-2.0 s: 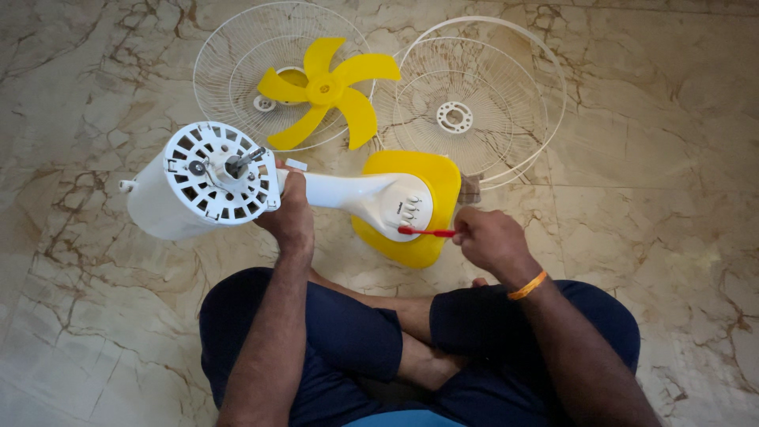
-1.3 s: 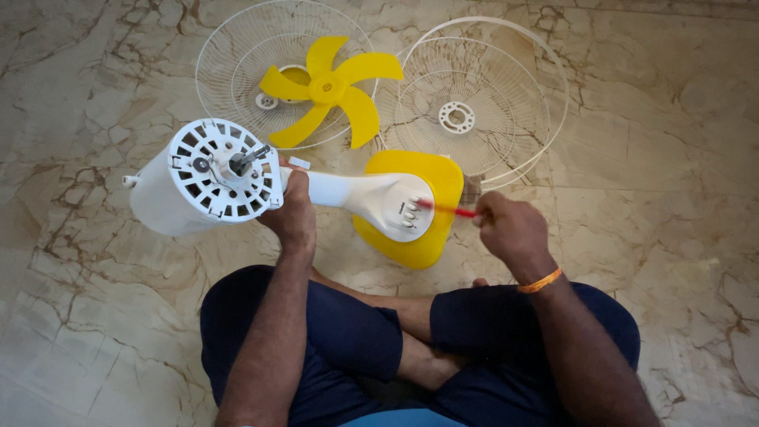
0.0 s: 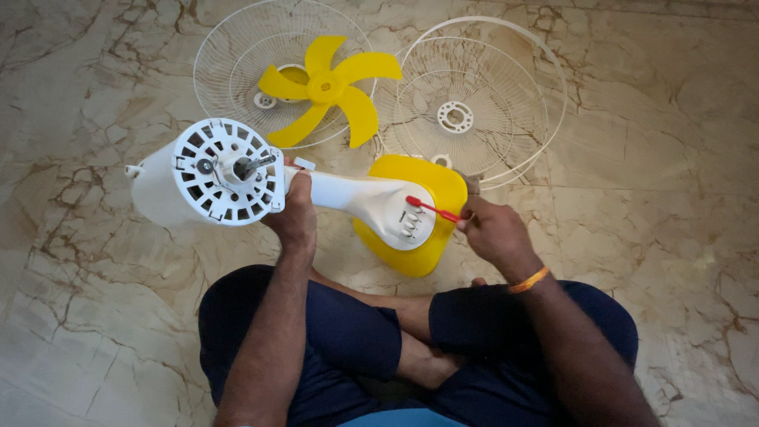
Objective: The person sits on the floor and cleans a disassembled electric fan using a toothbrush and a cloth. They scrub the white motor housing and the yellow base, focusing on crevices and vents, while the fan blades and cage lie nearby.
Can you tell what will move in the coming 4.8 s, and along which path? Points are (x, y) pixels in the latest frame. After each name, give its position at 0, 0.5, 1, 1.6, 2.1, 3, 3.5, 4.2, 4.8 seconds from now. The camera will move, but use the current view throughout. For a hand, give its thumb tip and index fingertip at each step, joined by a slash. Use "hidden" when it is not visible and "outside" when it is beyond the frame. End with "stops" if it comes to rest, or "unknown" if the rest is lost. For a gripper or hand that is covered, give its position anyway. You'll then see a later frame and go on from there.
red toothbrush: (440, 212) (452, 218) (443, 213) (431, 232) (440, 222) (435, 224) (434, 228) (439, 237) (459, 206)
left hand: (302, 176)/(285, 161) (304, 177)/(288, 161) (307, 177)/(290, 160) (317, 178)/(304, 162) (310, 177)/(293, 160) (310, 176)/(296, 161) (307, 177)/(293, 161) (307, 175)/(290, 160) (302, 175)/(284, 159)
right hand: (458, 222)/(465, 216) (472, 227)/(477, 224) (466, 222)/(465, 218) (453, 238)/(457, 236) (463, 230)/(464, 224) (458, 233)/(459, 228) (454, 238)/(458, 234) (459, 246)/(466, 243) (479, 224)/(480, 222)

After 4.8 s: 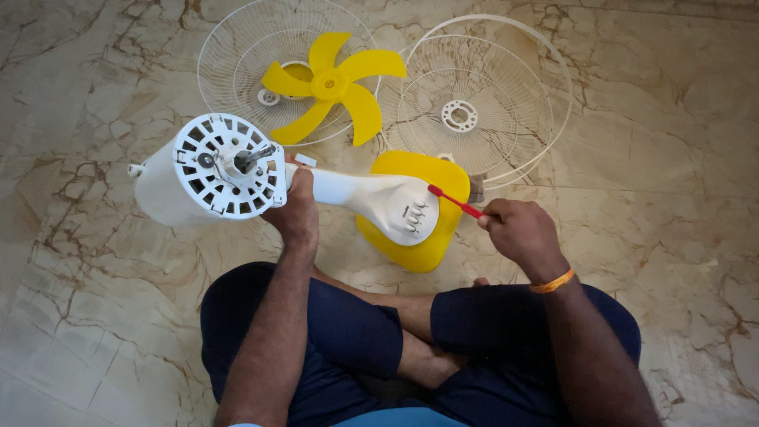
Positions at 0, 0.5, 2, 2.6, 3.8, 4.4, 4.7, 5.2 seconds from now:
white fan body with yellow base: (336, 187) (337, 189) (339, 189) (335, 188) (335, 191) (343, 192) (346, 192) (350, 193)
red toothbrush: (460, 204) (456, 217) (435, 234) (454, 227) (462, 214) (444, 213) (439, 221) (423, 223)
left hand: (303, 172)/(284, 156) (305, 174)/(287, 157) (308, 175)/(290, 156) (303, 172)/(286, 158) (305, 174)/(287, 159) (318, 177)/(306, 163) (322, 176)/(311, 164) (328, 176)/(324, 172)
right hand: (480, 223)/(481, 220) (477, 233)/(478, 232) (457, 239)/(459, 233) (479, 234)/(479, 230) (483, 227)/(487, 223) (465, 223)/(468, 216) (460, 227)/(463, 222) (440, 236)/(440, 230)

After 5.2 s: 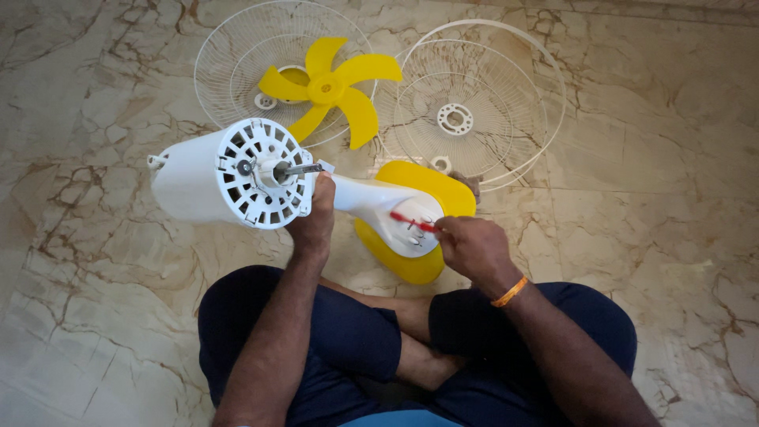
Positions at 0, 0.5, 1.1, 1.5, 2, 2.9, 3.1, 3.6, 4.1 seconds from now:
red toothbrush: (420, 224) (441, 243) (426, 236) (441, 236) (453, 232) (456, 214) (452, 215) (435, 217) (458, 208)
left hand: (326, 178)/(321, 174) (317, 171)/(304, 162) (309, 170)/(293, 161) (309, 170)/(290, 159) (309, 172)/(293, 162) (310, 173)/(293, 161) (310, 174)/(291, 161) (312, 173)/(295, 162) (312, 174)/(299, 162)
right hand: (437, 236)/(436, 230) (463, 242)/(464, 236) (446, 240)/(452, 235) (467, 237)/(472, 232) (477, 229)/(481, 226) (478, 220)/(485, 218) (474, 222)/(480, 217) (457, 224)/(460, 219) (478, 219)/(480, 216)

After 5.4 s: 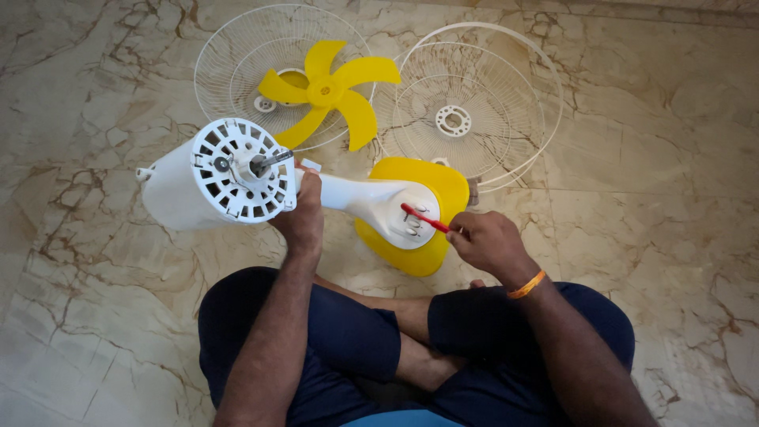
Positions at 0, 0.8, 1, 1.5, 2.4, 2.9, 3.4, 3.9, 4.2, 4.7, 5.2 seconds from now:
white fan body with yellow base: (339, 193) (340, 193) (340, 194) (339, 193) (339, 193) (338, 193) (337, 194) (337, 191) (333, 191) (332, 191) (338, 210)
red toothbrush: (431, 222) (427, 230) (421, 246) (426, 238) (449, 240) (434, 230) (445, 223) (444, 239) (442, 230) (458, 234) (462, 204)
left hand: (312, 174)/(298, 162) (312, 174)/(297, 162) (311, 174)/(297, 163) (311, 174)/(294, 161) (311, 173)/(294, 162) (308, 173)/(294, 163) (308, 172)/(292, 161) (299, 173)/(288, 162) (295, 172)/(283, 163) (295, 173)/(278, 164) (299, 179)/(278, 174)
right hand: (450, 235)/(452, 231) (443, 251)/(447, 250) (440, 263)/(443, 259) (446, 253)/(450, 252) (473, 255)/(475, 252) (458, 245)/(457, 240) (469, 238)/(469, 235) (470, 247)/(471, 243) (468, 234)/(472, 233) (485, 229)/(487, 226) (487, 211)/(492, 211)

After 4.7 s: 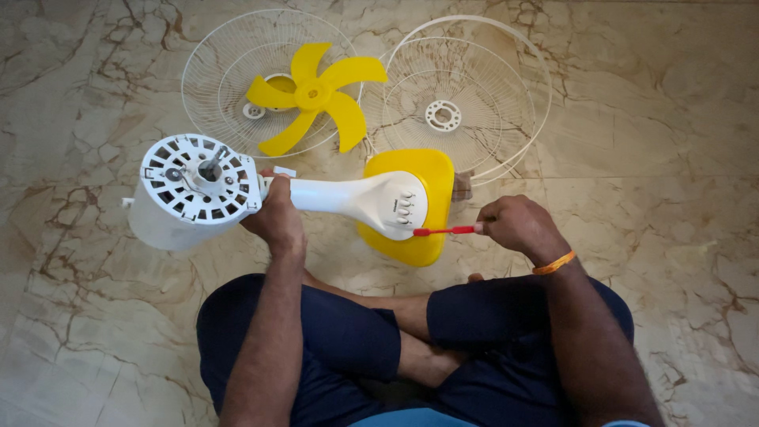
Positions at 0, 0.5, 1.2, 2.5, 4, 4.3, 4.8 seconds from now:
white fan body with yellow base: (320, 196) (330, 214) (336, 223) (333, 214) (337, 221) (340, 218) (339, 213)
red toothbrush: (451, 230) (452, 200) (469, 209) (442, 244) (442, 191) (448, 168) (447, 220)
left hand: (282, 181)/(265, 172) (289, 186)/(268, 183) (297, 189)/(289, 186) (287, 194)/(292, 189) (299, 197)/(288, 195) (304, 197)/(289, 194) (310, 196)/(288, 189)
right hand: (477, 223)/(479, 221) (477, 206)/(482, 206) (495, 219)/(495, 225) (460, 244)/(460, 251) (463, 210)/(460, 210) (466, 206)/(450, 192) (421, 226)/(431, 215)

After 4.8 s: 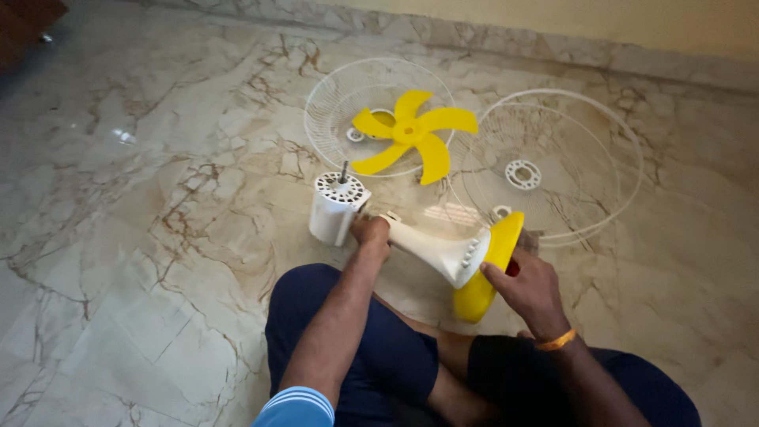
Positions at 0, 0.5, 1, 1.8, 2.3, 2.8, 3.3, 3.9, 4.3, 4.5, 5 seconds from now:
white fan body with yellow base: (410, 240) (407, 238) (410, 235) (404, 225) (412, 233) (412, 243) (409, 235) (407, 235) (417, 237) stops
red toothbrush: (512, 268) (512, 268) (497, 269) (493, 269) (513, 264) hidden hidden (545, 261) (544, 243) (545, 262) (540, 237)
left hand: (387, 220)/(369, 210) (372, 202)/(347, 203) (371, 205)/(356, 174) (371, 173)/(363, 161) (363, 168)/(363, 164) (340, 189)/(337, 186) (343, 184)/(334, 174) (466, 282)/(473, 231) (466, 294)/(485, 229) (467, 291)/(487, 229) (470, 286)/(486, 230)
right hand: (485, 266)/(497, 260) (485, 268)/(497, 261) (472, 275)/(485, 268) (468, 268)/(478, 255) (493, 260)/(502, 256) (503, 249)/(513, 255) (507, 244)/(514, 254) (582, 270)/(569, 264) (573, 260)/(570, 259) (573, 270)/(567, 275) (558, 258)/(562, 245)

